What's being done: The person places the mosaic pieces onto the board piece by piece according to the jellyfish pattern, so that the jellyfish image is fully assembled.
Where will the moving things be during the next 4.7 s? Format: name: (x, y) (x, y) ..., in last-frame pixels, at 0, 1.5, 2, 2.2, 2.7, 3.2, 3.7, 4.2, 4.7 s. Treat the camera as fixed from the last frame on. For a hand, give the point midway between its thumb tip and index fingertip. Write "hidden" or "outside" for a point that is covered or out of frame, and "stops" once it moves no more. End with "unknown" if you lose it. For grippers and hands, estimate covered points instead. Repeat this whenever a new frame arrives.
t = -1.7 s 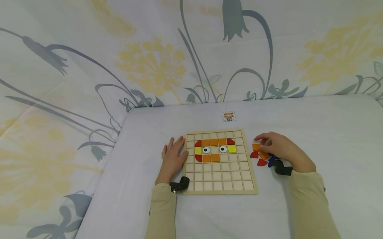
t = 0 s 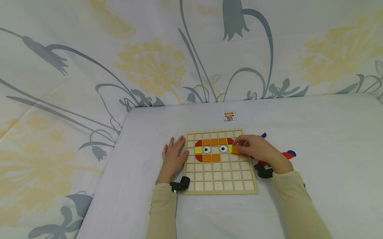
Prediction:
orange square tile: (236, 150) (225, 157) stops
red quarter-circle tile: (254, 155) (254, 155) (254, 155) (254, 155) (254, 155) (254, 155) (254, 149) (256, 141) (252, 142)
right hand: (236, 147) (227, 152) (235, 145) (240, 144) (248, 146) (255, 152) (256, 151) (255, 143) (249, 145)

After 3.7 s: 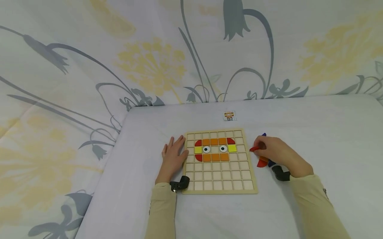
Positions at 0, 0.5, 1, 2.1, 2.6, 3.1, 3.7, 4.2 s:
red quarter-circle tile: (254, 149) (256, 141) (252, 142) (235, 155) stops
right hand: (256, 151) (254, 143) (249, 145) (234, 153) (234, 155) (233, 156) (233, 156) (235, 151)

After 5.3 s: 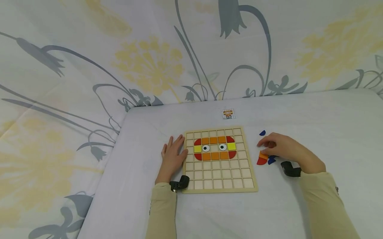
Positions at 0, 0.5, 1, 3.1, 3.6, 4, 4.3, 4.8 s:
orange square tile: (263, 156) (262, 152) (264, 150) (219, 160) (216, 164) stops
right hand: (260, 149) (261, 150) (263, 149) (220, 159) (216, 163) (216, 162) (216, 162) (227, 153)

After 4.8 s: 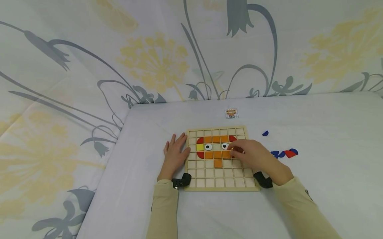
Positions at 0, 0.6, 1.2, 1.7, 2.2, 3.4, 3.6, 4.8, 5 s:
red quarter-circle tile: (264, 162) (264, 162) (262, 162) (259, 158) (248, 155) (209, 161) (209, 162) stops
right hand: (230, 152) (251, 154) (261, 163) (254, 160) (244, 159) (210, 159) (210, 160) (218, 153) (225, 149)

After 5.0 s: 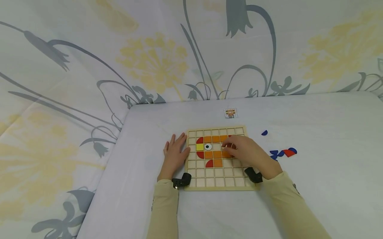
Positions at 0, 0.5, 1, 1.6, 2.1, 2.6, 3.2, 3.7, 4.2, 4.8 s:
red quarter-circle tile: (288, 153) (288, 153) (288, 152) (288, 151) (289, 152) (286, 149) (270, 146) (251, 153) (241, 157) (232, 160)
right hand: (224, 149) (241, 146) (266, 148) (285, 152) (286, 154) (283, 151) (267, 149) (250, 155) (239, 157) (231, 158)

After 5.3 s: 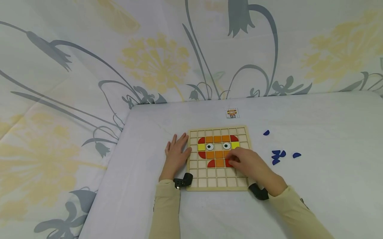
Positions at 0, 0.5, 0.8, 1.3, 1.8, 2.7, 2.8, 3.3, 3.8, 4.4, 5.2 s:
blue semicircle tile: (297, 155) (297, 155) (297, 155) (297, 155) (297, 154) (297, 152) (298, 152) (295, 146) hidden hidden hidden
right hand: (229, 161) (229, 161) (233, 158) (254, 148) (276, 147) (294, 154) (294, 153) (289, 148) (277, 146) (254, 150) (229, 162)

